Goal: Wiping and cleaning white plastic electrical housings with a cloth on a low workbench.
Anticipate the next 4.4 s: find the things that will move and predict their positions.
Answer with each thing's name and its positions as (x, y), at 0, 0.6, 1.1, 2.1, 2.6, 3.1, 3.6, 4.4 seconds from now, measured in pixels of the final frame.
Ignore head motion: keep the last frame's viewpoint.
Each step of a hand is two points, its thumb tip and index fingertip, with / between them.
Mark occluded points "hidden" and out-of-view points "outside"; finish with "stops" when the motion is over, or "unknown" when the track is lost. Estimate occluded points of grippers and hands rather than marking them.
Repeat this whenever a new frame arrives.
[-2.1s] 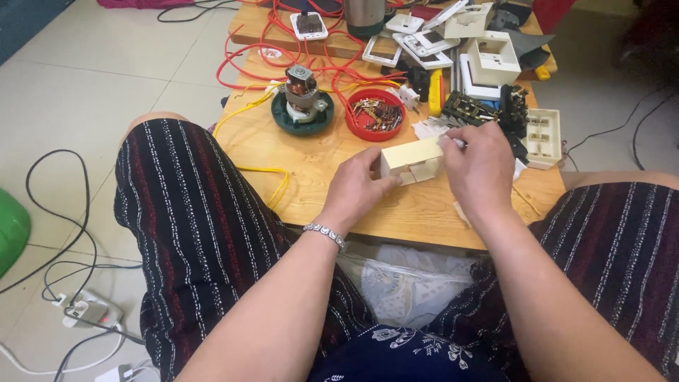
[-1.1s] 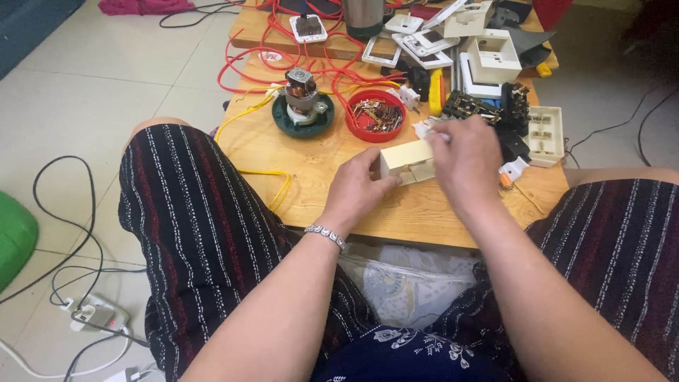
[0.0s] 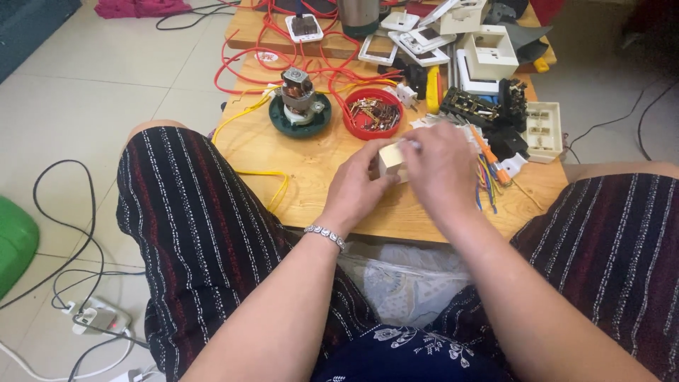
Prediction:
small crumpled white cloth: (410, 145) (418, 151) (429, 138) (419, 142) (421, 149) (444, 137) (402, 154) (434, 136)
right hand: (405, 149)/(407, 143) (412, 152)/(413, 147) (421, 138)/(425, 136) (412, 142)/(414, 139) (416, 150)/(416, 147) (433, 139)/(440, 135) (395, 157)/(398, 152) (426, 141)/(428, 132)

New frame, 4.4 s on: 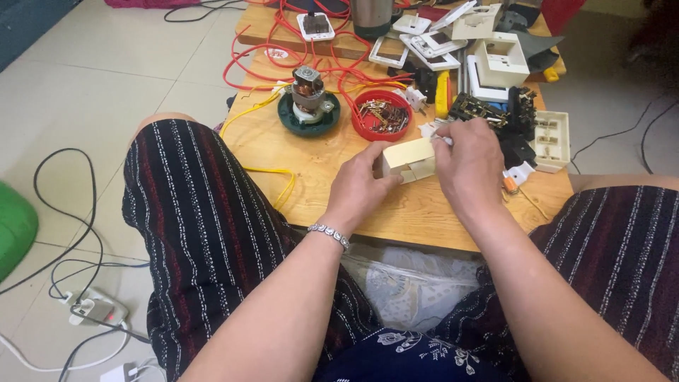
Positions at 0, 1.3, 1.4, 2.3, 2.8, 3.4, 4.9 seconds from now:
small crumpled white cloth: (442, 139) (450, 136) (456, 134) (462, 160) (410, 166) (413, 173) (408, 152)
left hand: (400, 182)/(395, 150) (399, 182)/(395, 150) (399, 182)/(395, 150) (409, 200)/(412, 151) (412, 192)/(385, 142) (409, 194)/(384, 144) (406, 187)/(379, 142)
right hand: (434, 143)/(437, 135) (441, 140)/(444, 135) (445, 139)/(449, 132) (453, 163)/(456, 157) (404, 173)/(402, 166) (408, 181)/(406, 176) (402, 157)/(401, 152)

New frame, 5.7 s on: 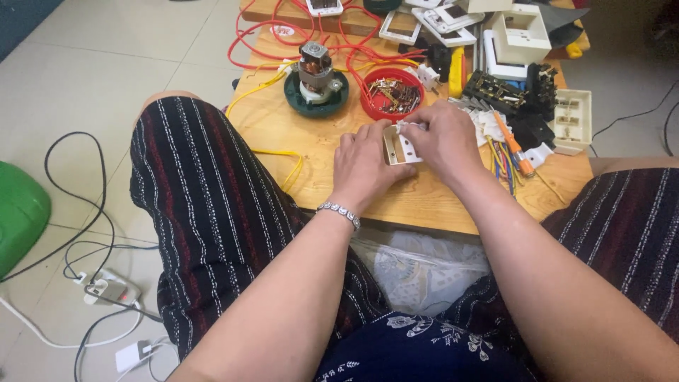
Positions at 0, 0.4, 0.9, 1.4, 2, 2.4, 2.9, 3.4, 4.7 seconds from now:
small crumpled white cloth: (407, 127) (421, 157) (417, 148) (410, 129) (399, 151) (398, 158) (393, 139) (391, 140) (393, 131)
left hand: (414, 172)/(388, 123) (413, 172)/(388, 124) (417, 172)/(388, 125) (420, 174)/(386, 120) (399, 158)/(384, 135) (397, 159)/(382, 138) (410, 166)/(390, 142) (403, 162)/(388, 140) (414, 176)/(386, 138)
right hand: (406, 129)/(406, 123) (416, 161)/(414, 160) (415, 150)/(414, 151) (408, 132)/(407, 130) (399, 152)/(398, 150) (400, 159)/(400, 162) (392, 139)/(396, 139) (392, 143)/(396, 141) (391, 130)/(384, 127)

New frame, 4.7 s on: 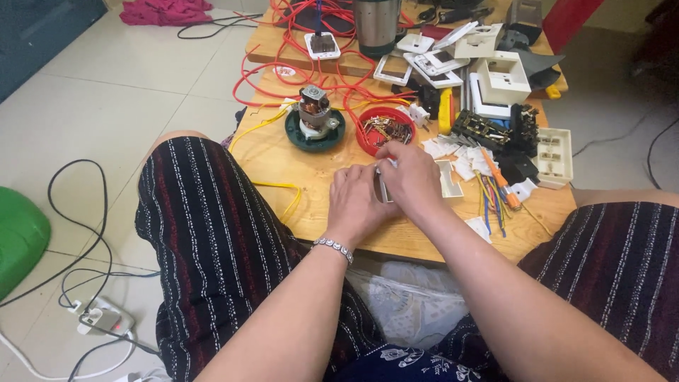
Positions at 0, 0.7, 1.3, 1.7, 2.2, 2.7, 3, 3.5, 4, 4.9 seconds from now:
cream rectangular plastic electrical housing: (418, 181) (417, 183) (417, 183) (416, 184) (406, 184) (402, 183) (400, 184) (399, 172) (399, 171) (396, 166)
small crumpled white cloth: (385, 164) (381, 169) (381, 167) (379, 181) (436, 176) (429, 185) (423, 166) (421, 166) (420, 172) (413, 156)
left hand: (405, 207)/(379, 170) (407, 209)/(378, 179) (405, 207)/(378, 175) (401, 210)/(378, 174) (394, 217)/(375, 156) (423, 204)/(391, 160) (418, 206)/(393, 164) (416, 193)/(392, 153) (416, 194)/(396, 150) (411, 189)/(391, 147)
right hand: (383, 163)/(377, 160) (384, 174)/(381, 171) (382, 171)/(380, 166) (385, 184)/(382, 184) (436, 174)/(435, 163) (424, 191)/(425, 179) (417, 168)/(417, 162) (418, 171)/(414, 166) (421, 177)/(417, 174) (418, 164)/(410, 152)

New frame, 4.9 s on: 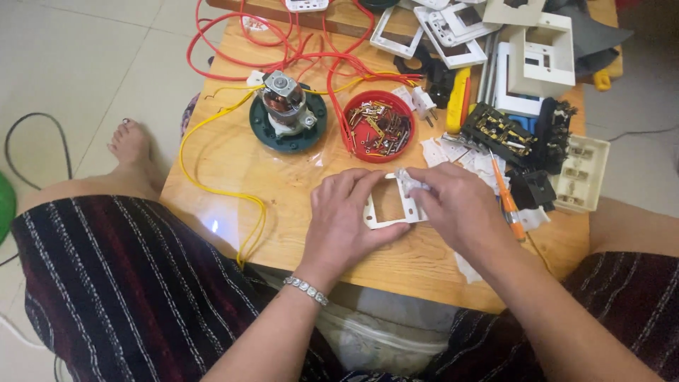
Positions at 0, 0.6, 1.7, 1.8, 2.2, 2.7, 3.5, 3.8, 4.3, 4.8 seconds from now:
cream rectangular plastic electrical housing: (389, 199) (392, 198) (397, 198) (395, 199) (396, 199) (397, 203) (403, 190) (406, 197) stops
small crumpled white cloth: (413, 184) (425, 195) (407, 228) (405, 229) (430, 209) (418, 186) (438, 158) (434, 166) (447, 168) (442, 181)
left hand: (405, 232)/(385, 172) (413, 226)/(386, 172) (398, 235)/(376, 168) (398, 233)/(376, 168) (402, 236)/(378, 173) (403, 236)/(379, 175) (392, 224)/(388, 167) stops
right hand: (417, 195)/(410, 176) (417, 198)/(422, 200) (397, 230)/(400, 223) (394, 231)/(398, 224) (424, 211)/(427, 205) (413, 191)/(415, 184) (440, 162)/(437, 145) (441, 167)/(437, 147) (448, 179)/(448, 161) (447, 180)/(449, 170)

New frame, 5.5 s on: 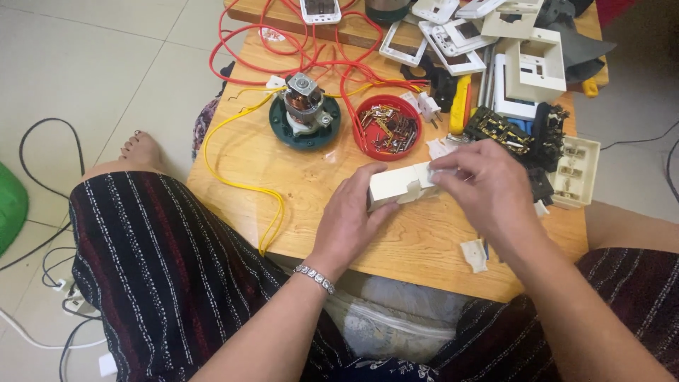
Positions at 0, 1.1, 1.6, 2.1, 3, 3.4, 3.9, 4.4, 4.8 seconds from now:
small crumpled white cloth: (439, 173) (434, 171) (422, 162) (396, 176) (379, 187) (396, 177) (406, 184) (454, 160) (427, 170)
right hand: (437, 182)/(435, 164) (437, 167)/(433, 156) (413, 167)/(413, 161) (400, 190)/(390, 170) (375, 199)/(373, 180) (393, 188)/(392, 171) (398, 196)/(403, 179) (446, 169)/(453, 157) (416, 177)/(423, 167)

